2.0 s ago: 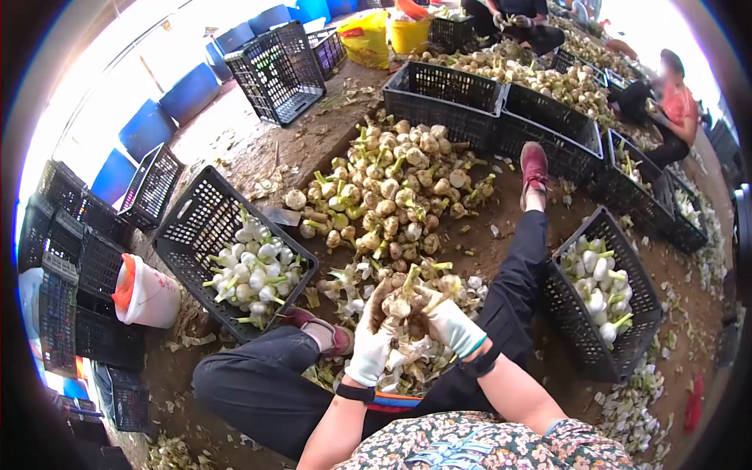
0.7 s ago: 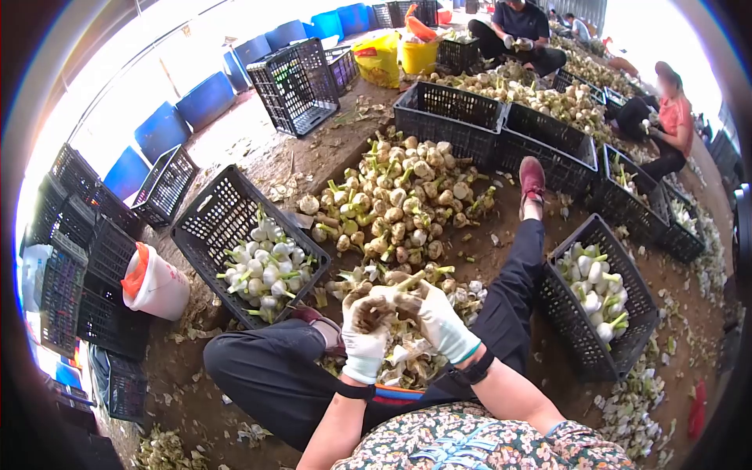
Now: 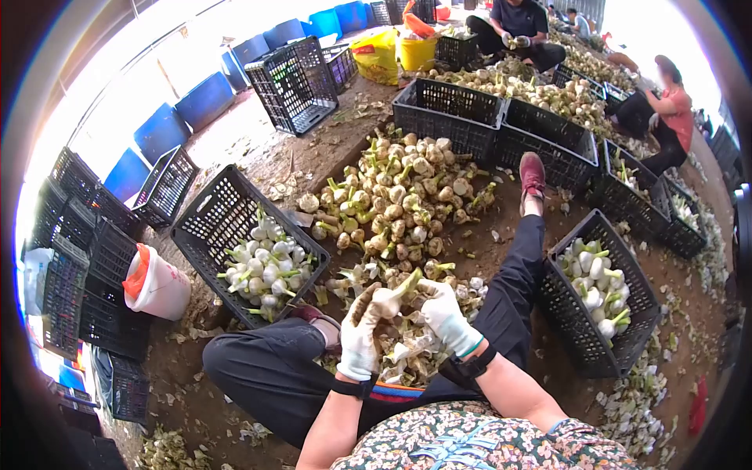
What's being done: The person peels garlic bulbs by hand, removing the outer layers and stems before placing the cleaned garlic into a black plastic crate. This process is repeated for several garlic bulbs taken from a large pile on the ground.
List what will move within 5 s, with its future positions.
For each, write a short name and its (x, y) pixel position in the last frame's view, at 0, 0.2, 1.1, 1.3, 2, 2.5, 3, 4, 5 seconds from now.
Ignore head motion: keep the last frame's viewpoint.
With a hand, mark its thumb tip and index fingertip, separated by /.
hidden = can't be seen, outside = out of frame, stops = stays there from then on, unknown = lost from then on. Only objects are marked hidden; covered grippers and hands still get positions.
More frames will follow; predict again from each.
garlic bulb with green stem: (387, 302) (397, 304) (379, 320) (382, 322) (364, 309) (301, 278) (354, 280) hidden hidden
garlic bulb with green stem: hidden hidden hidden hidden hidden hidden hidden (424, 276) (387, 303)
left hand: (376, 302)/(378, 288) (375, 304)/(370, 287) (394, 333)/(375, 286) (394, 336)/(380, 289) (349, 306)/(354, 292) (285, 286)/(296, 274) (344, 279)/(342, 260) (385, 288)/(374, 276) (397, 315)/(379, 284)
right hand: (406, 296)/(402, 286) (413, 304)/(406, 289) (396, 316)/(393, 302) (398, 317)/(398, 307) (408, 294)/(410, 283) (435, 294)/(436, 288) (375, 273)/(368, 271) (436, 272)/(433, 265) (411, 307)/(399, 286)

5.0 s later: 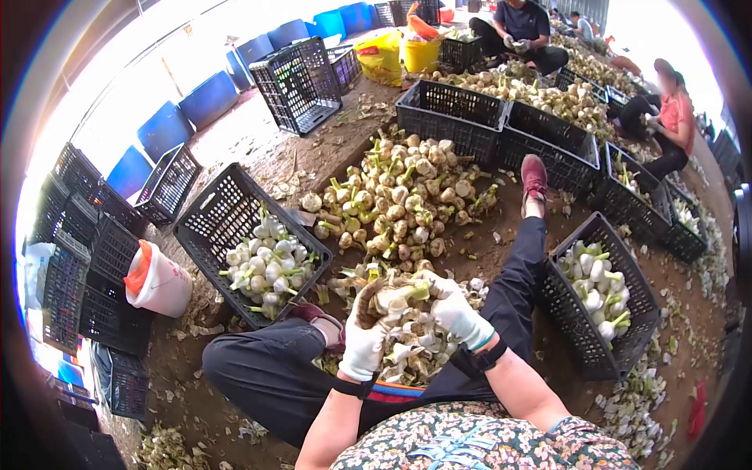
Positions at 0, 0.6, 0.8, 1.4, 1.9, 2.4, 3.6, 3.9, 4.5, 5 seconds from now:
garlic bulb with green stem: (389, 301) (378, 307) (375, 310) (382, 317) (362, 305) (365, 303) (341, 293) hidden hidden hidden
left hand: (399, 313)/(381, 282) (385, 310)/(369, 291) (375, 325)/(363, 293) (394, 330)/(376, 294) (351, 308)/(349, 292) (355, 307)/(351, 291) (308, 288)/(320, 274) (314, 285)/(313, 276) (341, 292)/(322, 285) (350, 294)/(347, 288)
right hand: (413, 306)/(401, 285) (411, 310)/(394, 297) (437, 275)/(426, 269) (396, 314)/(388, 304) (399, 298)/(401, 289) (393, 306)/(391, 301) (424, 313)/(420, 304) (408, 333)/(407, 318) (407, 303)/(417, 289) (406, 295)/(404, 284)

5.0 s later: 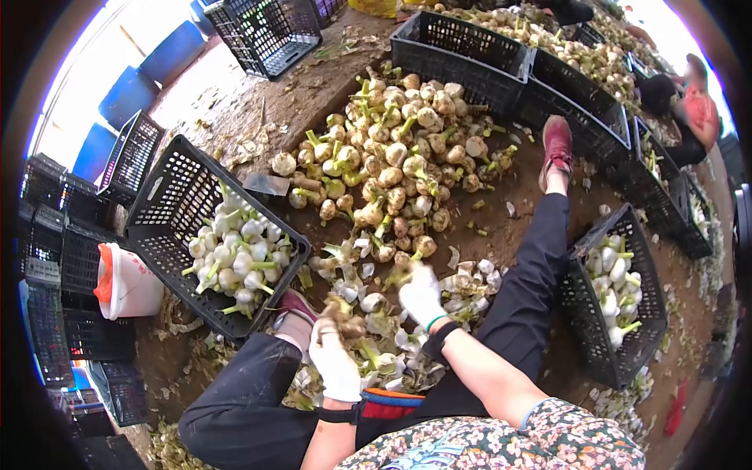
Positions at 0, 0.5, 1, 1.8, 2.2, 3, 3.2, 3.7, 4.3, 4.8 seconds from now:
garlic bulb with green stem: (402, 274) (383, 311) (372, 349) (371, 362) (370, 365) (371, 387) (369, 390) (359, 374) (356, 368) (343, 364)
left hand: (336, 317)/(332, 304) (387, 331)/(365, 290) (393, 358)/(352, 328) (387, 385)/(356, 336) (394, 390)/(360, 340) (400, 403)/(362, 348) (398, 407)/(354, 349) (358, 383)/(344, 373) (347, 375)/(334, 355) (304, 368)/(313, 352)
right hand: (405, 291)/(402, 274) (414, 296)/(402, 294) (378, 357)/(369, 333) (407, 359)/(396, 344) (421, 366)/(397, 356) (408, 378)/(396, 369) (400, 377)/(391, 363) (395, 355)/(399, 338) (383, 376)/(385, 356) (416, 323)/(415, 311)

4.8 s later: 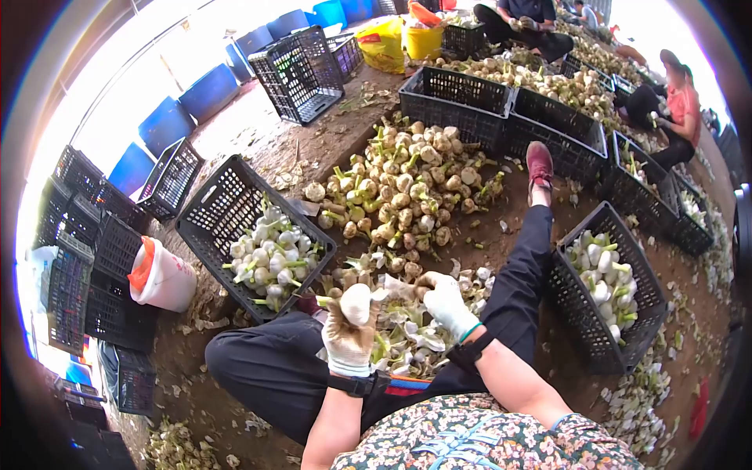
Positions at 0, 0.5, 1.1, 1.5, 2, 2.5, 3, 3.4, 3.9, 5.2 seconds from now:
garlic bulb with green stem: (356, 302) (441, 282) hidden hidden hidden hidden hidden hidden hidden hidden
garlic bulb with green stem: hidden hidden (396, 263) (391, 282) (395, 295) (394, 296) (403, 307) (387, 307) (398, 321) (351, 307)
left hand: (326, 303)/(335, 290) (373, 288)/(381, 265) (359, 295)/(343, 286) (399, 294)/(379, 270) (409, 309)/(386, 279) (398, 300)/(389, 281) (402, 323)/(398, 289) (394, 323)/(381, 282) (412, 332)/(395, 282) (320, 297)/(335, 290)
right hand: (416, 293)/(416, 285) (457, 265)/(440, 260) (410, 268)/(403, 263) (402, 276)/(396, 273) (405, 291)/(396, 282) (424, 301)/(406, 286) (430, 292)/(423, 283) (444, 281)/(442, 262) (409, 313)/(407, 302) (380, 314)/(377, 313)

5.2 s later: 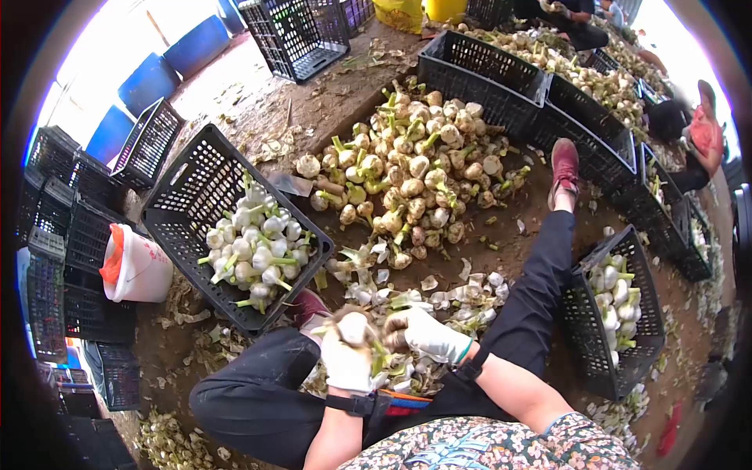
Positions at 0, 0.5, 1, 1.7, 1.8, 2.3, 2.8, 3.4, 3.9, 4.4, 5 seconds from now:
garlic bulb with green stem: hidden (399, 271) (398, 317) (415, 347) (417, 349) (405, 347) (409, 361) (405, 352) (380, 352) (389, 345) (388, 338)
left hand: (316, 316)/(334, 307) (329, 302)/(332, 294) (408, 330)/(385, 297) (422, 363)/(402, 328) (418, 372)/(403, 331) (417, 361)/(402, 324) (423, 369)/(407, 328) (418, 366)/(400, 331) (369, 355)/(368, 330) (402, 342)/(389, 332) (368, 345)/(368, 328)
right hand: (389, 344)/(385, 341) (398, 273)/(397, 261) (404, 315)/(401, 303) (432, 349)/(424, 329) (435, 349)/(433, 331) (439, 347)/(427, 334) (431, 365)/(428, 344) (426, 346)/(427, 337) (444, 320)/(446, 307) (415, 346)/(418, 332) (429, 322)/(434, 308)

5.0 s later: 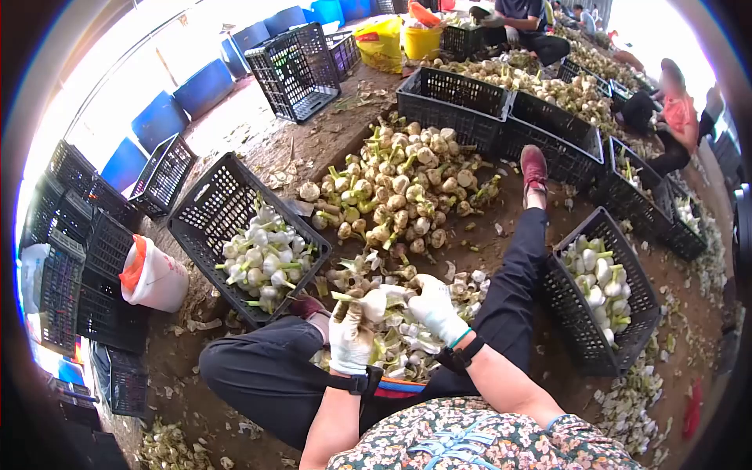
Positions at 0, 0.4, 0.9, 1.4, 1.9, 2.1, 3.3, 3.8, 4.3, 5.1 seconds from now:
garlic bulb with dirty brown skin: (408, 271) (408, 271) (404, 263) (372, 272) (379, 293) (380, 294) (384, 301) (383, 301) (381, 300) (388, 300)
left hand: (353, 304)/(354, 291) (355, 296)/(361, 288) (324, 278)/(326, 271) (380, 290)/(363, 267) (390, 303)/(370, 282) (390, 303)/(371, 280) (400, 307)/(377, 287) (400, 306)/(378, 287) (396, 306)/(376, 287) (399, 304)/(382, 276)
right hand: (407, 293)/(412, 284) (389, 304)/(387, 302) (406, 273)/(402, 266) (384, 271)/(378, 267) (392, 289)/(385, 277) (403, 288)/(394, 276) (391, 289)/(387, 280) (393, 291)/(385, 281) (404, 293)/(395, 279) (415, 284)/(409, 273)

